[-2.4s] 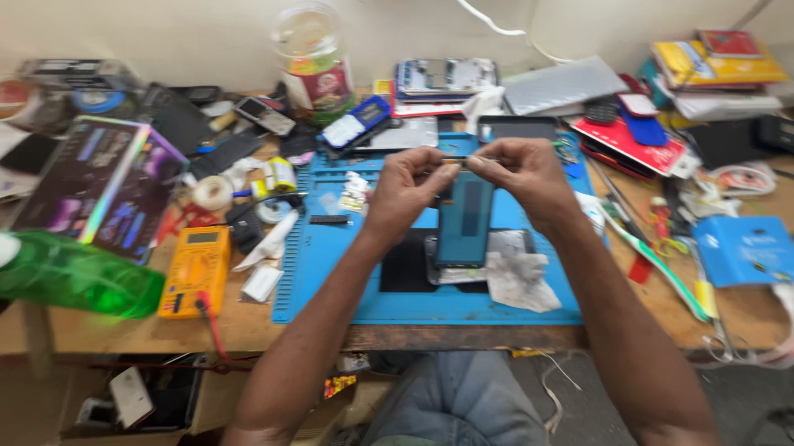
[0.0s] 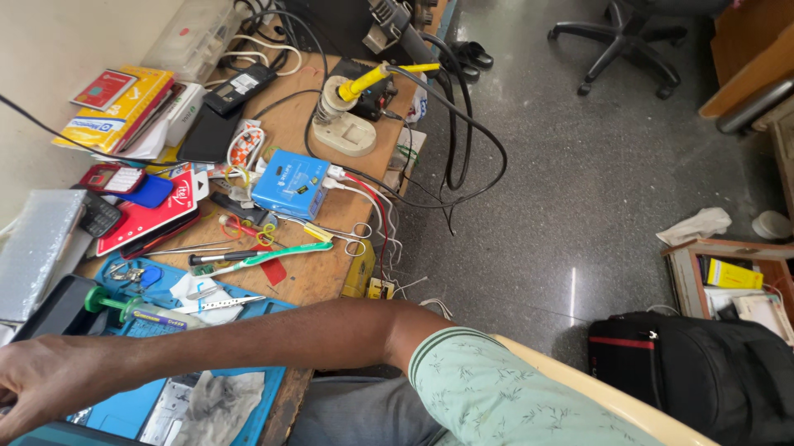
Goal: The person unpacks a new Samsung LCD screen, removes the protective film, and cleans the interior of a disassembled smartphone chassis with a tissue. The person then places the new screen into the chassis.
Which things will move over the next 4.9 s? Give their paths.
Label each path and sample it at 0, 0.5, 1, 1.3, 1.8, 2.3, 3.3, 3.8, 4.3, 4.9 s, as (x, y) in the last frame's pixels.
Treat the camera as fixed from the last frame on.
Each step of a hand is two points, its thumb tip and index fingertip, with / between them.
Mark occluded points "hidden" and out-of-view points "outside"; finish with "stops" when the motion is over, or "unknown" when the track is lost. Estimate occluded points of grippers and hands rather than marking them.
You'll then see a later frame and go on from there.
blue-filmed LCD screen: (60, 439) outside outside outside outside outside outside outside hidden hidden
crumpled white tissue: (225, 404) (225, 404) (225, 404) (225, 404) (225, 404) (212, 342) (209, 383) (212, 355) (138, 439) (150, 442)
smartphone chassis with blue back: (174, 411) (174, 411) (174, 411) (174, 411) (174, 411) (174, 411) (174, 411) outside outside outside

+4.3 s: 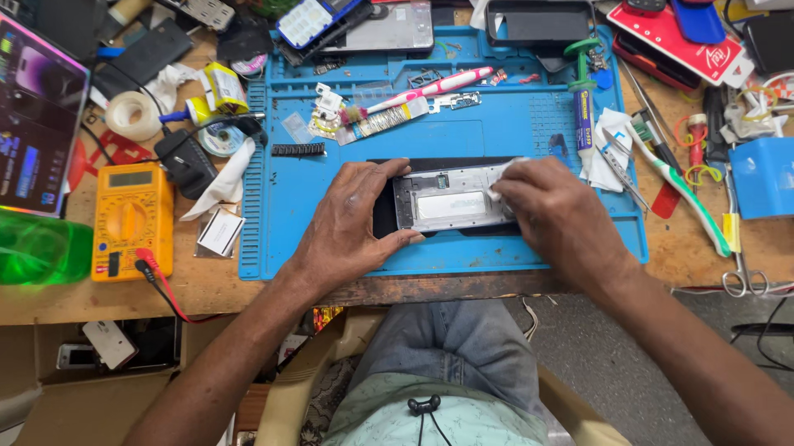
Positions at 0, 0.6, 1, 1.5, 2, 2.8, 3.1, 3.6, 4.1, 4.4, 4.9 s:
crumpled white tissue: (505, 180) (500, 189) (503, 205) (502, 202) (493, 185) (492, 200) (493, 190) (493, 223) (556, 194) (509, 176) (484, 226)
right hand: (512, 207)/(497, 193) (517, 204)/(507, 190) (522, 207)/(513, 195) (520, 203)/(510, 190) (507, 210)/(500, 197) (509, 207)/(500, 193) (511, 204)/(500, 189) (511, 207)/(499, 193) (560, 193)/(558, 182) (521, 200)/(516, 191) (515, 229)/(502, 221)

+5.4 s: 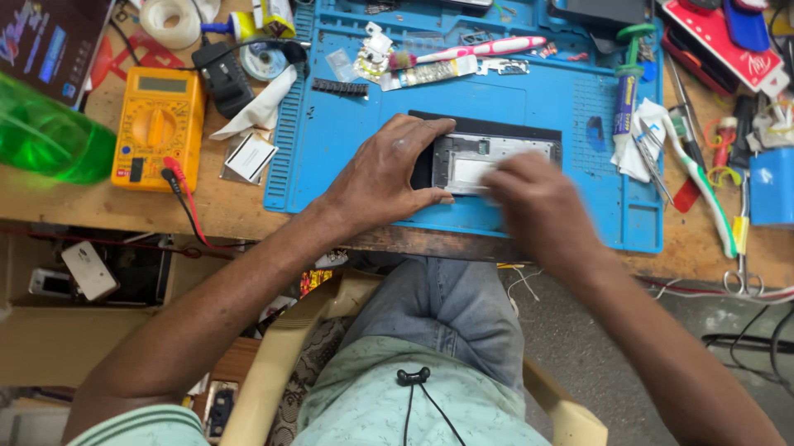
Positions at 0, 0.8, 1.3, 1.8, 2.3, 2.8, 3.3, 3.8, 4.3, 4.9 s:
crumpled white tissue: (489, 186) (553, 165) (610, 179) (610, 179) (613, 179) (616, 178) (601, 164) hidden hidden (473, 78)
smartphone chassis with blue back: (493, 165) (497, 166) (519, 131) (478, 160) (510, 59) (509, 109) (580, 85) (571, 117) (520, 122) (459, 127)
left hand: (446, 203)/(448, 122) (450, 197)/(451, 121) (458, 120)/(450, 128) (427, 135)/(420, 159) (487, 18)/(440, 43) (534, 70)/(507, 47) (470, 55)/(475, 86) (359, 126)/(356, 75) (501, 192)/(486, 86) (412, 96)/(471, 95)
right hand: (489, 187)/(483, 176) (553, 167)/(551, 158) (618, 186)/(628, 183) (620, 186)/(627, 186) (623, 186)/(632, 183) (622, 185)/(631, 184) (636, 171)/(625, 160) (559, 139)/(593, 130) (521, 139)/(526, 129) (481, 135)/(468, 108)

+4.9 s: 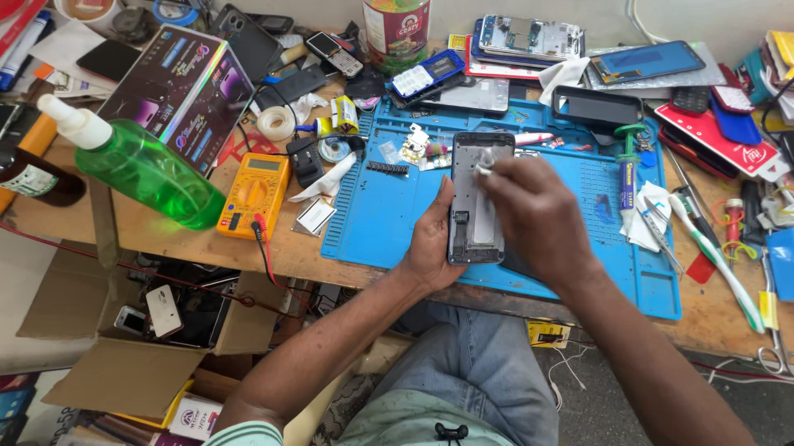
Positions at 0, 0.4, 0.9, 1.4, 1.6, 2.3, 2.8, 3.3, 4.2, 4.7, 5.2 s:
crumpled white tissue: (485, 161) (490, 171) (489, 188) (509, 215) (470, 239) (457, 244) (467, 182) (596, 202) (610, 201) stops
smartphone chassis with blue back: (479, 198) (478, 199) (477, 200) (474, 193) (479, 196) (479, 192) (485, 189) (499, 232) stops
left hand: (440, 174)/(489, 174) (441, 173)/(490, 172) (442, 176)/(492, 176) (439, 174)/(493, 170) (445, 175)/(501, 173) (439, 173)/(493, 169) (439, 178)/(495, 172) (446, 215)/(515, 198) (457, 255)/(455, 196) (454, 273)/(455, 222) (306, 418)/(285, 384)
right hand: (494, 204)/(482, 183) (508, 208)/(494, 188) (498, 213)/(485, 194) (515, 235)/(496, 226) (509, 252)/(491, 240) (485, 255)/(470, 242) (476, 201)/(465, 187) (620, 212)/(615, 193) (515, 276)/(526, 203) (567, 318)/(579, 267) outside

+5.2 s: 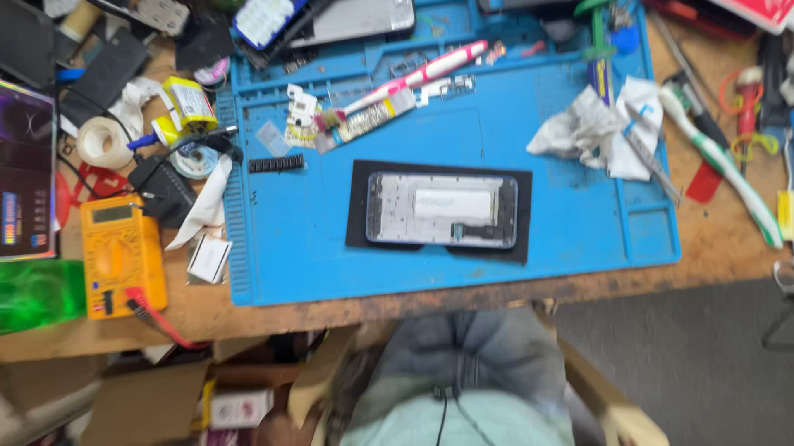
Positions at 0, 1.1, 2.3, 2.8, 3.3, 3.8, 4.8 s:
smartphone chassis with blue back: (442, 209) (448, 213) (452, 213) (460, 211) stops
left hand: (320, 399)/(289, 376) (439, 273)/(438, 170) (446, 267)/(443, 176) (492, 196)/(498, 181) (489, 185)/(493, 182) (501, 189)/(495, 178) (493, 202)/(495, 191)
right hand: (611, 418)/(629, 417) (523, 200)/(517, 183) (518, 181)/(527, 178) (536, 170)/(546, 175) (579, 195)/(606, 183) (517, 200)/(518, 180) (516, 194)/(526, 193)

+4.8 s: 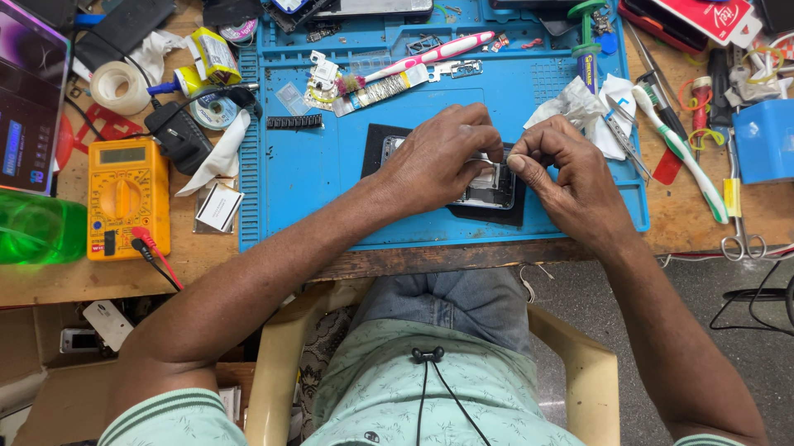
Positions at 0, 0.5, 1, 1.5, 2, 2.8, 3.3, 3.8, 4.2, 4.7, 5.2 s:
left hand: (487, 172)/(490, 161) (506, 162)/(491, 154) (490, 153)/(490, 146) (484, 140)/(490, 132) (457, 223)/(472, 146) (461, 225)/(473, 144) (462, 224)/(474, 142) stops
right hand: (509, 162)/(517, 164) (519, 158)/(514, 150) (508, 164)/(514, 162) (588, 166)/(591, 180) (563, 197)/(563, 186) (508, 188)/(504, 182) (502, 185)/(500, 176) stops

